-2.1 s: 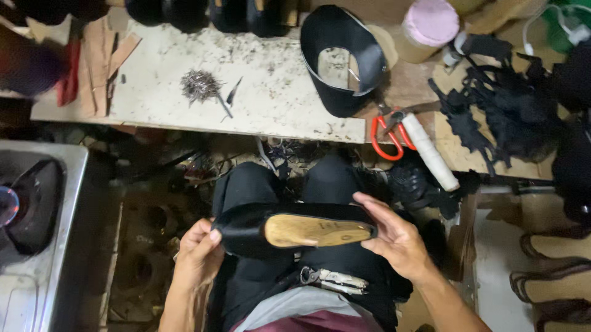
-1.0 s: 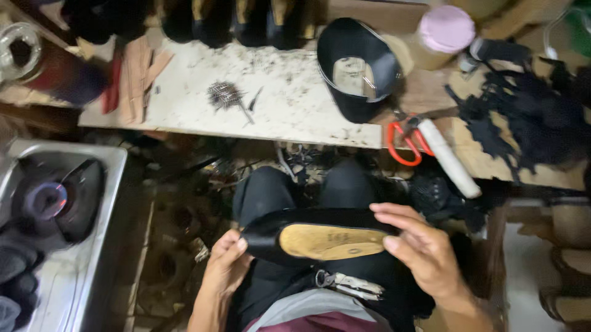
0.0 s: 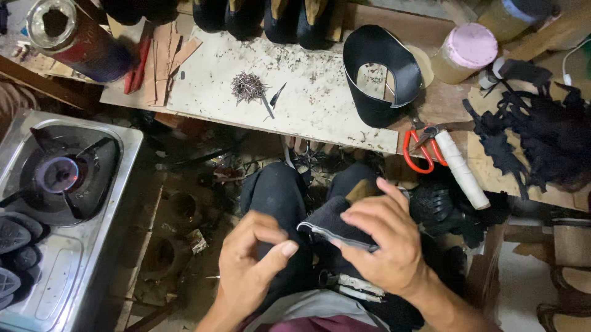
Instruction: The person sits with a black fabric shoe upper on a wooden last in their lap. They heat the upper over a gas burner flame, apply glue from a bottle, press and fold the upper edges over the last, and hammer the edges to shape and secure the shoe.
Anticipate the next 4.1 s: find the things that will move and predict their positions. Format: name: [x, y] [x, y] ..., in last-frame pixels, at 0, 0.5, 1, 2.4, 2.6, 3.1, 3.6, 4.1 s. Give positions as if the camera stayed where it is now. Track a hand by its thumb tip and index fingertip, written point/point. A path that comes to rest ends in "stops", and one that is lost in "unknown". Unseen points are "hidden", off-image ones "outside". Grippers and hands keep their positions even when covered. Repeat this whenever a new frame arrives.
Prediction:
black shoe upper on wooden last: [342, 214] [308, 250] [297, 243] [307, 278] [314, 283] [308, 279] [322, 288] [321, 283]
metal pincers with white-wrapped handles: [353, 285] [353, 285] [354, 287] [349, 253] [356, 263] [345, 255] [354, 263] [349, 271]
left hand: [295, 246]/[287, 241] [301, 225]/[304, 211] [289, 205]/[294, 199] [317, 258]/[321, 228] [323, 257]/[329, 232] [319, 256]/[323, 226] [324, 257]/[332, 237] [310, 245]/[314, 226]
right hand: [339, 241]/[347, 217] [316, 236]/[319, 221] [351, 300]/[352, 279] [345, 272]/[342, 253] [356, 275]/[345, 274] [344, 273]/[342, 250] [356, 282]/[361, 286] [349, 287]/[352, 296]

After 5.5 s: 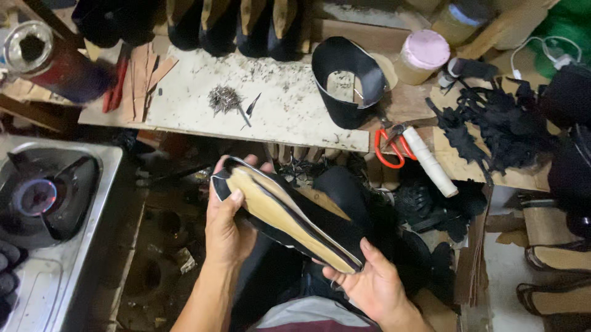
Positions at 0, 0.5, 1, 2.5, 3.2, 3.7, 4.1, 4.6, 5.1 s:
black shoe upper on wooden last: [288, 217] [300, 228] [303, 230] [297, 256] [277, 200] [305, 195] [297, 209] [289, 201] [295, 204]
metal pincers with white-wrapped handles: [331, 278] [331, 278] [331, 278] [331, 278] [340, 269] [364, 240] [347, 204] [334, 190] [339, 199]
left hand: [239, 194]/[235, 162] [269, 206]/[288, 202] [271, 208]/[288, 204] [267, 233]/[286, 228] [266, 201]/[277, 180] [331, 214]/[322, 192] [325, 225]/[318, 205] [318, 217]/[311, 196] [324, 218]/[320, 204]
right hand: [363, 246]/[334, 235] [325, 280]/[331, 214] [323, 266]/[322, 241] [328, 239]/[325, 237] [335, 259]/[342, 248] [354, 262]/[352, 243] [353, 212]/[344, 214] [335, 200]/[333, 200] [347, 220]/[352, 214]

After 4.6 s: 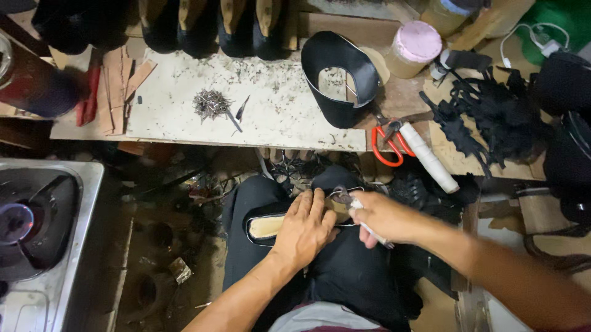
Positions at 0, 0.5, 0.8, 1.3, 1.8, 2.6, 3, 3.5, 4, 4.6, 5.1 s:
black shoe upper on wooden last: [303, 218] [310, 220] [314, 220] [318, 223] [340, 202] [284, 238] [285, 235] [293, 230] [292, 220] [308, 258] [278, 233]
metal pincers with white-wrapped handles: [357, 210] [358, 215] [396, 215] [371, 226] [388, 249] [285, 284] [287, 271] [291, 282] [308, 256] [368, 231] [333, 275]
left hand: [335, 232]/[326, 211] [340, 233]/[335, 218] [340, 235]/[334, 219] [350, 240]/[342, 219] [347, 212]/[333, 187] [252, 284]/[251, 262] [253, 277]/[252, 250] [264, 255]/[260, 231] [265, 263]/[252, 227] [247, 255]/[245, 226] [240, 231]/[241, 213]
right hand: [350, 212]/[347, 212] [363, 231]/[367, 225] [379, 219]/[374, 209] [369, 231]/[366, 235] [379, 253]/[366, 241] [293, 294]/[284, 267] [297, 284]/[299, 272] [296, 292]/[290, 272] [310, 263]/[311, 260] [362, 252]/[353, 231] [327, 262]/[331, 249]

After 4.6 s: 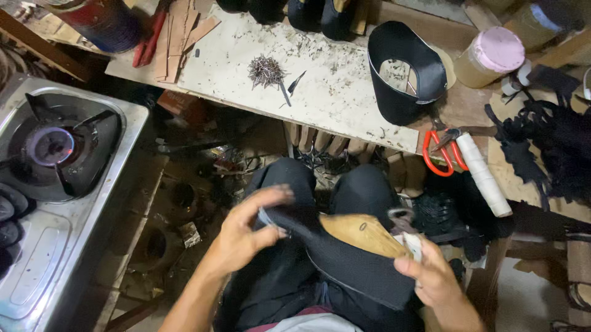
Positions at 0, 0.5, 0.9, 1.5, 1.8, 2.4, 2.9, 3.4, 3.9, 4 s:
black shoe upper on wooden last: [340, 251] [317, 216] [302, 217] [306, 257] [305, 256] [317, 263] [304, 259] [341, 253] [345, 274] [345, 270]
metal pincers with white-wrapped handles: [408, 238] [370, 274] [349, 278] [344, 236] [341, 242] [351, 227] [364, 305] [401, 295] [384, 276] [394, 271]
left hand: [280, 231]/[282, 201] [275, 205]/[278, 187] [272, 200]/[267, 179] [301, 219]/[301, 195] [301, 221]/[300, 197] [312, 222]/[315, 199] [289, 205]/[292, 183] [291, 215]/[289, 188] [347, 257]/[350, 220] [353, 258]/[343, 215]
right hand: [398, 259]/[389, 235] [364, 259]/[377, 245] [357, 266]/[359, 250] [323, 241]/[336, 225] [320, 244]/[332, 228] [333, 238]/[346, 231] [346, 302]/[362, 282] [380, 295]/[395, 280] [378, 283]/[369, 275] [387, 286]/[379, 281]

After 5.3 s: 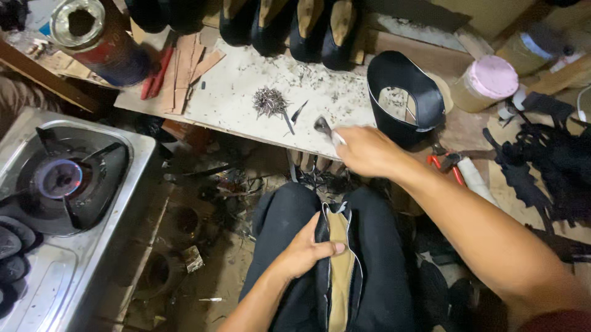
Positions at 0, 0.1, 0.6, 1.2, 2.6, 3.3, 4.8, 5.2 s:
black shoe upper on wooden last: [339, 266] [336, 263] [353, 276] [370, 303] [379, 306] [390, 309] [397, 307] [399, 307]
metal pincers with white-wrapped handles: [333, 135] [325, 123] [387, 249] [395, 277] [417, 277] [420, 271] [420, 279] [420, 281]
left hand: [340, 248]/[337, 212] [337, 245]/[332, 209] [361, 257]/[355, 217] [378, 265]/[382, 232] [389, 270]/[386, 241] [399, 271]/[398, 247] [407, 267]/[408, 249] [410, 267]/[411, 252]
right hand: [341, 151]/[340, 146] [334, 136]/[332, 133] [388, 254]/[380, 249] [425, 299]/[399, 258] [434, 297]/[409, 257] [445, 294]/[422, 261] [439, 302]/[430, 261] [433, 306]/[429, 263]

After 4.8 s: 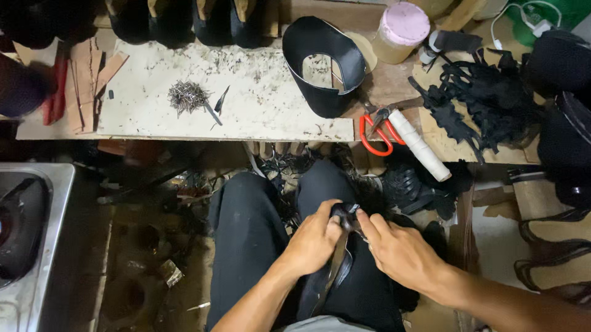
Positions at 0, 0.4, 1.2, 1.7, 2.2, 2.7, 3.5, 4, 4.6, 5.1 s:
black shoe upper on wooden last: [334, 258] [335, 257] [333, 265] [332, 269] [332, 279] [326, 281] [310, 297] [308, 257] [304, 237] [303, 238]
metal pincers with white-wrapped handles: [356, 227] [357, 230] [358, 238] [343, 248] [353, 251] [348, 258] [325, 283] [331, 304] stops
hammer with white-wrapped handle: [414, 139] [414, 139] [414, 139] [414, 139] [414, 139] [414, 139] [414, 139] [405, 129] [333, 208] [371, 228]
left hand: [336, 219]/[339, 203] [338, 219]/[341, 205] [334, 230]/[333, 210] [331, 232]/[332, 217] [332, 250]/[332, 225] [324, 254]/[329, 229] [292, 263]/[303, 253] [290, 199]/[310, 203] [279, 175]/[303, 183] [276, 174]/[306, 181]
right hand: [373, 243]/[360, 209] [370, 248]/[361, 211] [365, 255]/[359, 228] [353, 269]/[353, 230] [364, 279]/[357, 246] [355, 283]/[354, 248] [339, 320]/[337, 273] [403, 146]/[413, 122] [317, 215]/[319, 204] [335, 225]/[335, 206]

